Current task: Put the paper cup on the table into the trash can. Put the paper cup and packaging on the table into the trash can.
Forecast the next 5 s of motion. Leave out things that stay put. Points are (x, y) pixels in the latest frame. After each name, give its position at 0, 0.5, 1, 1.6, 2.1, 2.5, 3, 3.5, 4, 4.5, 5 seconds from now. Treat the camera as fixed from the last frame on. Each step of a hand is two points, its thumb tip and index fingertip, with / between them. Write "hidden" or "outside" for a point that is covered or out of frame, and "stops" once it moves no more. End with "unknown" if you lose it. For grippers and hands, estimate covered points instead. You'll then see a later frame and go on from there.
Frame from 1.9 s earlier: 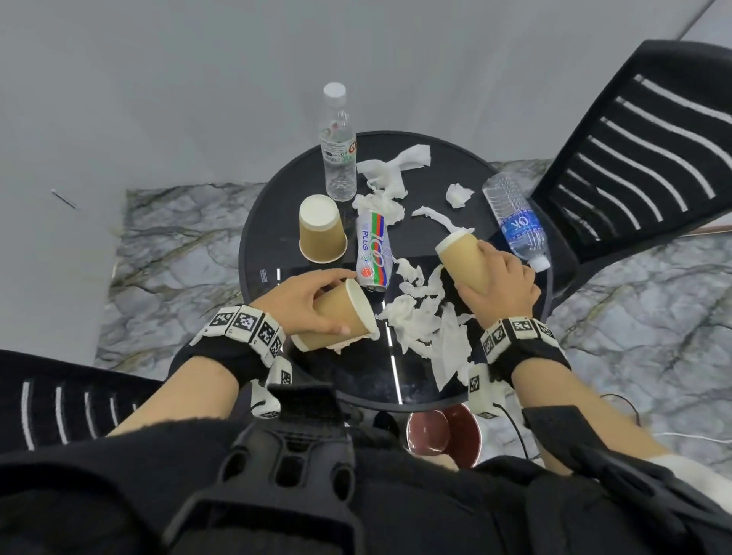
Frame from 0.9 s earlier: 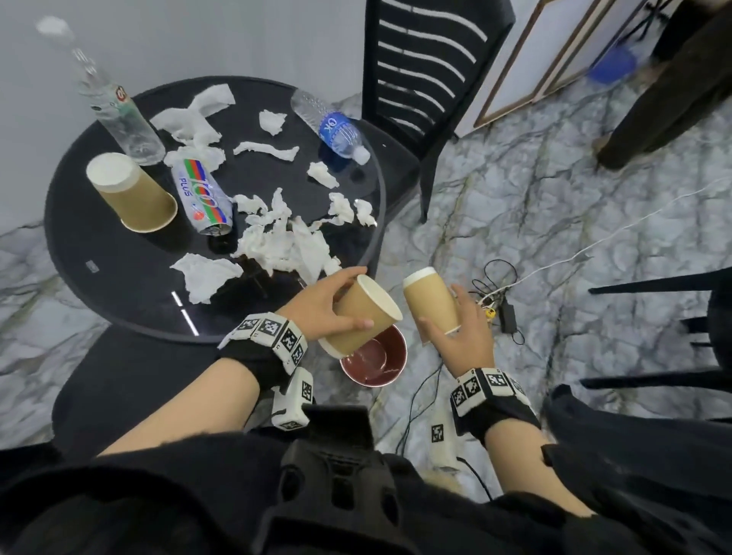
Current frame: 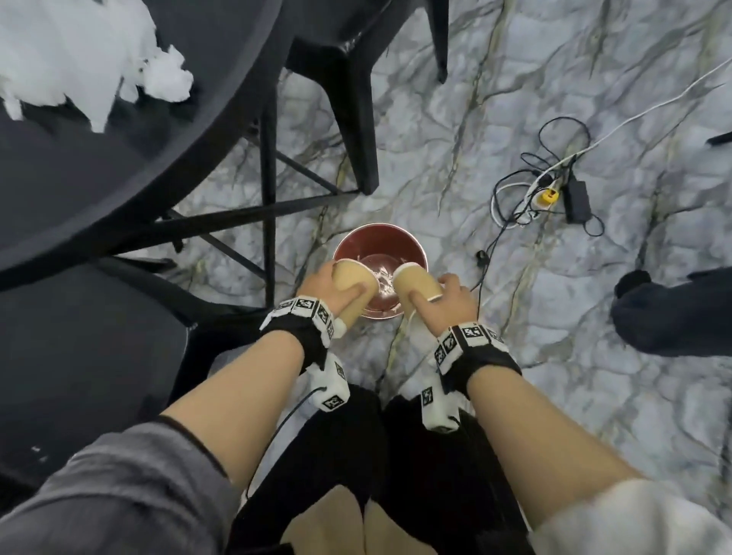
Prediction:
brown paper cup: (416, 287) (390, 281) stops
brown paper cup: outside outside outside outside outside outside outside outside outside (343, 262) (352, 265)
crushed 100 Plus can: outside outside outside outside outside outside outside outside outside (475, 268) (409, 287)
left hand: (364, 285)/(336, 263) (370, 269)/(359, 242) (168, 138)/(137, 26) unknown
right hand: (412, 294)/(438, 282) (410, 290)/(426, 262) (393, 154)/(386, 49) unknown

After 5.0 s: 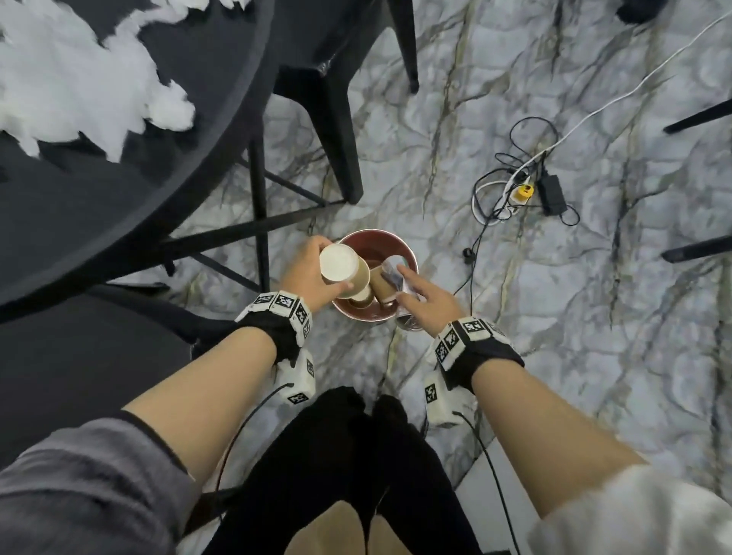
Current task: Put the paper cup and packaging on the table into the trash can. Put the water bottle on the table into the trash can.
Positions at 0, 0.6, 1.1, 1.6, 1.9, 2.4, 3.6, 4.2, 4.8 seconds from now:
crushed 100 Plus can: (401, 287) (384, 284) (381, 291) stops
clear water bottle with white-green label: outside outside outside outside outside outside outside (323, 293) (345, 271)
water bottle with blue label: outside outside outside outside outside outside hidden (461, 311) (394, 281)
left hand: (351, 289)/(331, 253) (358, 264)/(351, 241) (289, 249)/(281, 199) outside unknown
right hand: (396, 293)/(399, 264) (393, 272)/(396, 249) (416, 242)/(404, 190) outside outside outside unknown

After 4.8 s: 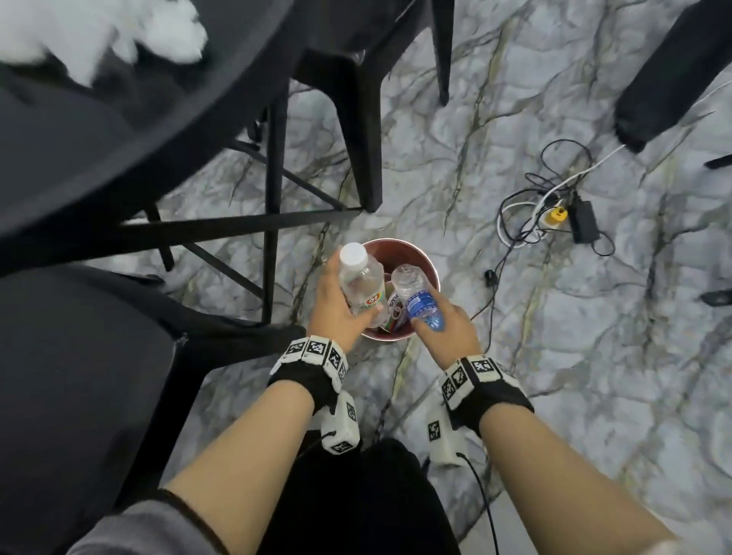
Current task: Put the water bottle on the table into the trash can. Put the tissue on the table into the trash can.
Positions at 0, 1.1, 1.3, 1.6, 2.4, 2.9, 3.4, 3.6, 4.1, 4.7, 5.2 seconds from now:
water bottle with blue label: (417, 298) (396, 306) stops
flat crumpled white tissue: outside outside outside outside outside outside (153, 161) (348, 315) (369, 298) (379, 274) (399, 262)
large crumpled white tissue bunch: (74, 23) (74, 23) (74, 23) (74, 23) (62, 25) outside (453, 151) (524, 309) (427, 316) (401, 287) (391, 289)
left hand: (381, 307)/(341, 252) (108, 257)/outside outside outside outside outside (209, 204)/(196, 141) (387, 361)/(372, 303) (384, 313)/(379, 295) (385, 291)/(382, 265) (379, 293)/(398, 261)
right hand: (416, 318)/(433, 286) (406, 252)/(391, 114) unknown

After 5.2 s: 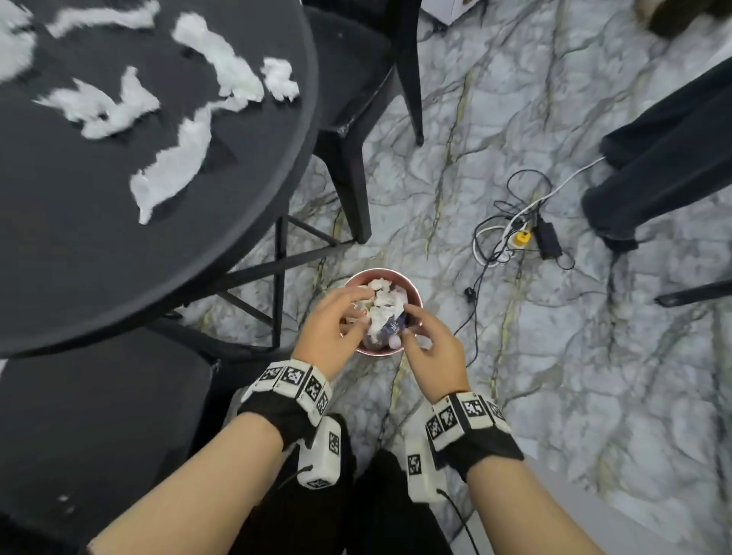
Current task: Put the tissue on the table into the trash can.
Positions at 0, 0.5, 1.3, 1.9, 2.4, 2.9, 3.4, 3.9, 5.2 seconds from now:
crumpled white tissue wad: (11, 44) (11, 44) (11, 44) (9, 41) outside outside (158, 123) (341, 308) (362, 306)
thin white tissue strip: (103, 17) (103, 17) (103, 17) (103, 17) (103, 46) (85, 38) (280, 120) (411, 307) (384, 291)
folded white tissue piece: outside outside outside outside (48, 6) outside (31, 15) stops
left hand: (365, 320)/(377, 297) (167, 292)/(156, 238) outside (26, 55)/outside outside outside (177, 129)/(123, 43) (358, 321)/(352, 278) (322, 314)/(314, 273)
right hand: (406, 333)/(402, 307) (313, 290)/(295, 242) (90, 46)/outside outside (91, 17)/outside (78, 13)/outside (292, 117)/(259, 38) (425, 313)/(414, 284) (392, 297)/(388, 264)

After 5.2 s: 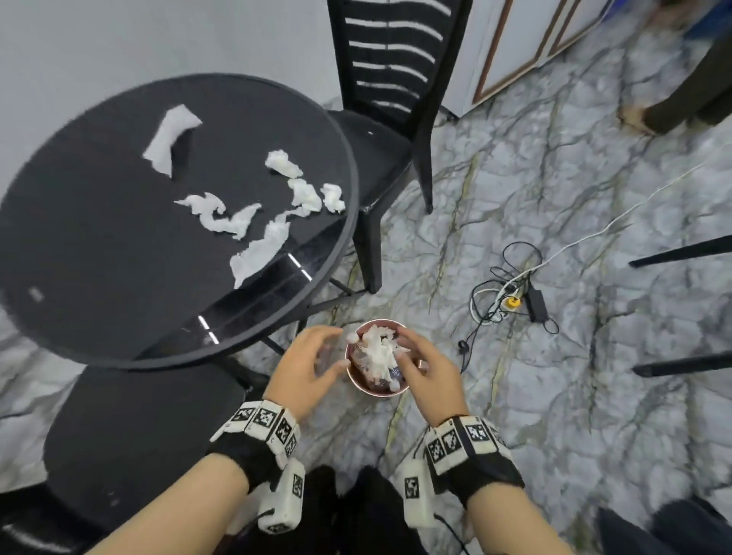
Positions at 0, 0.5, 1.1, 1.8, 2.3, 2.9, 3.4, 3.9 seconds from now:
folded white tissue piece: (170, 137) (170, 137) (170, 137) (209, 156) (248, 189) (362, 317) (373, 344) (374, 346)
bunch of white tissue scraps: (303, 196) (303, 196) (303, 196) (264, 188) (300, 200) (420, 336) (418, 350) (399, 355)
left hand: (349, 362)/(346, 333) (207, 258)/(172, 220) (224, 210)/(178, 140) (187, 168)/(191, 147) (230, 201)/(235, 199) (352, 339)/(362, 313) (366, 360)/(372, 350) (372, 362)/(369, 343)
right hand: (397, 354)/(396, 331) (259, 266)/(279, 191) (253, 223)/(268, 147) (264, 187)/(250, 171) (297, 200)/(290, 194) (418, 349)/(417, 321) (414, 357)/(413, 342) (398, 361)/(398, 349)

